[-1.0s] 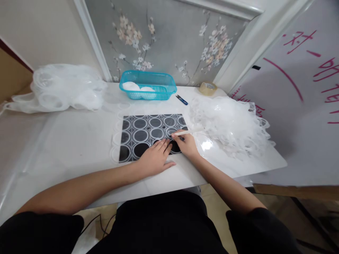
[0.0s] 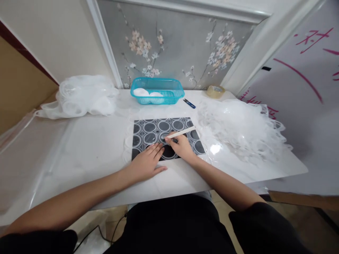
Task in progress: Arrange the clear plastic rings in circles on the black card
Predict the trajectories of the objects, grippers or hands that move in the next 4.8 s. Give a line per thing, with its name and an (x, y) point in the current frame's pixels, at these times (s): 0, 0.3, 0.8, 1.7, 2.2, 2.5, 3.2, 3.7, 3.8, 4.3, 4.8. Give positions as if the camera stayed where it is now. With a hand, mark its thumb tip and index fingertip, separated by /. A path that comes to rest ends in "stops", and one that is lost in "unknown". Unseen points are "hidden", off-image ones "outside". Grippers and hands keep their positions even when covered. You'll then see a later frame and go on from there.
white pen-shaped tool: (181, 133) (180, 133) (198, 109) (163, 137) (163, 140) (174, 122) (156, 127) (149, 135) (148, 135) (149, 135) (174, 89)
translucent plastic scrap strip: hidden hidden hidden hidden hidden (159, 123) (138, 135) (135, 140) (134, 141) (134, 141) (151, 96)
left hand: (167, 168)/(163, 149) (167, 167)/(164, 149) (166, 170)/(164, 150) (163, 173)/(151, 152) (163, 172)/(152, 153) (162, 172)/(153, 153) (164, 178)/(153, 153) stops
right hand: (166, 138)/(164, 141) (166, 139)/(164, 141) (182, 112)/(178, 112) (149, 143)/(147, 145) (148, 146)/(146, 148) (163, 124)/(159, 123) (141, 132)/(139, 135) (135, 146)/(134, 149) (135, 146)/(134, 149) (136, 146)/(134, 149) (161, 95)/(158, 96)

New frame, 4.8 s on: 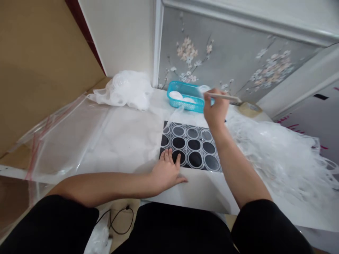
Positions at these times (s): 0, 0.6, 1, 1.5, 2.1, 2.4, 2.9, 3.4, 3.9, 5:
white pen-shaped tool: (221, 97) (315, 139) (242, 164) (266, 158) (180, 124) (179, 124) (174, 121) (183, 101) (195, 127) (209, 128)
clear plastic sheet of rings: (191, 144) (191, 144) (193, 142) (198, 142) (190, 142) stops
translucent plastic scrap strip: (193, 99) (269, 143) hidden hidden hidden hidden hidden hidden hidden hidden
translucent plastic scrap strip: hidden hidden hidden hidden (167, 128) (166, 128) (168, 118) (171, 113) (178, 129) (193, 130)
left hand: (186, 181)/(179, 154) (179, 171)/(177, 153) (169, 162)/(158, 161) (173, 168)/(166, 170) (165, 140)/(163, 126) (165, 141)/(163, 127) (169, 144)/(161, 124) (168, 148)/(162, 127) (174, 154)/(176, 137) (181, 154)/(183, 137)
right hand: (206, 99)/(201, 100) (280, 137)/(275, 138) (236, 179)/(236, 181) (260, 171)/(262, 173) (167, 129)/(165, 131) (166, 129)/(165, 130) (173, 118)/(169, 118) (180, 102)/(178, 105) (181, 132)/(179, 135) (195, 132)/(193, 133)

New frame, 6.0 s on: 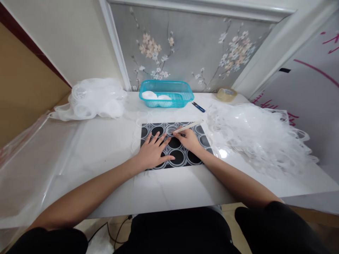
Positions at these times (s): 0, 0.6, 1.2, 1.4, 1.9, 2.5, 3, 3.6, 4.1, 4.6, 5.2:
white pen-shaped tool: (187, 128) (181, 136) (222, 110) (213, 113) (204, 116) (195, 110) (201, 120) (204, 123) stops
translucent plastic scrap strip: (172, 130) (172, 131) (193, 121) (188, 124) (181, 121) (177, 116) (186, 122) (187, 125) stops
left hand: (174, 157)/(170, 138) (174, 159)/(170, 138) (172, 160)/(170, 140) (172, 150)/(169, 137) (173, 123)/(171, 127) (174, 127)/(171, 119) (186, 149)/(183, 135) (188, 151)/(185, 135) unknown
right hand: (174, 132)/(172, 135) (174, 136)/(170, 136) (202, 114)/(199, 119) (194, 119)/(192, 125) (188, 116)/(184, 120) (184, 111)/(181, 114) (190, 123)/(187, 125) (190, 126)/(190, 128) (188, 128)/(188, 129) stops

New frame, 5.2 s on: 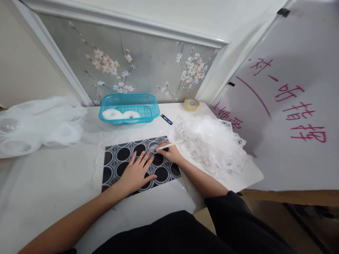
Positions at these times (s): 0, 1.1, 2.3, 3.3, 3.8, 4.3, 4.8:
white pen-shaped tool: (169, 145) (181, 145) (210, 128) (192, 164) (195, 171) (191, 190) (197, 175)
translucent plastic scrap strip: (154, 147) (166, 143) (195, 129) hidden hidden hidden hidden
left hand: (156, 176)/(154, 157) (168, 176)/(168, 158) (166, 177)/(167, 159) (169, 208)/(171, 181) (175, 211)/(174, 184) (177, 213)/(176, 183) (168, 226)/(172, 195)
right hand: (156, 150)/(156, 150) (169, 146)/(169, 148) (200, 121)/(196, 122) (178, 169)/(175, 170) (180, 174)/(178, 173) (179, 179)/(174, 179) (181, 167)/(177, 167)

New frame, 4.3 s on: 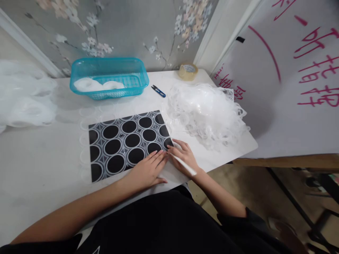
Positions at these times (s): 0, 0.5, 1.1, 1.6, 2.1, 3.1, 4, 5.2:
white pen-shaped tool: (182, 163) (188, 150) (174, 159) (170, 168) (190, 143) (154, 166) (170, 148) (170, 127)
clear plastic ring: hidden hidden hidden hidden (159, 135) (134, 155) (145, 138) (155, 128)
left hand: (168, 184)/(168, 158) (159, 196)/(163, 170) (151, 194)/(153, 169) (151, 193)/(154, 168) (147, 198)/(151, 174) (132, 199)/(135, 178) (131, 202)/(135, 178) (139, 138)/(137, 141)
right hand: (170, 154)/(165, 154) (171, 143)/(167, 143) (155, 159)/(153, 157) (154, 163)/(149, 163) (173, 130)/(169, 128) (135, 169)/(133, 168) (152, 138)/(144, 138) (160, 123)/(158, 126)

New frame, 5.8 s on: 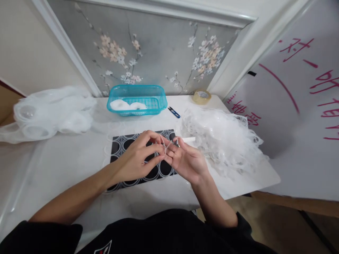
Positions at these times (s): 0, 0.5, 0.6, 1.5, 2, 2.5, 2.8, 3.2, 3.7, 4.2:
white pen-shaped tool: (185, 140) (186, 140) (187, 138) (171, 143) (138, 176) (131, 182) (130, 182) (126, 213) (148, 181) (150, 183)
clear plastic ring: (166, 147) (168, 156) (166, 154) (155, 155) (137, 171) (129, 176) (130, 176) (126, 180) (130, 176) (133, 179)
left hand: (164, 156)/(164, 157) (152, 133)/(161, 155) (149, 134)/(159, 155) (128, 145)/(151, 154) (107, 217)/(114, 204) (109, 222)/(113, 207) (109, 222)/(114, 207) (111, 222)/(115, 203) (118, 223)/(124, 204) (128, 220)/(132, 201)
right hand: (177, 137)/(170, 144) (181, 131)/(181, 137) (182, 132)/(183, 136) (171, 135)/(167, 142) (119, 187)/(116, 190) (114, 195)/(110, 197) (115, 195)/(110, 197) (117, 190)/(110, 193) (131, 186)/(127, 187) (132, 190)/(128, 190)

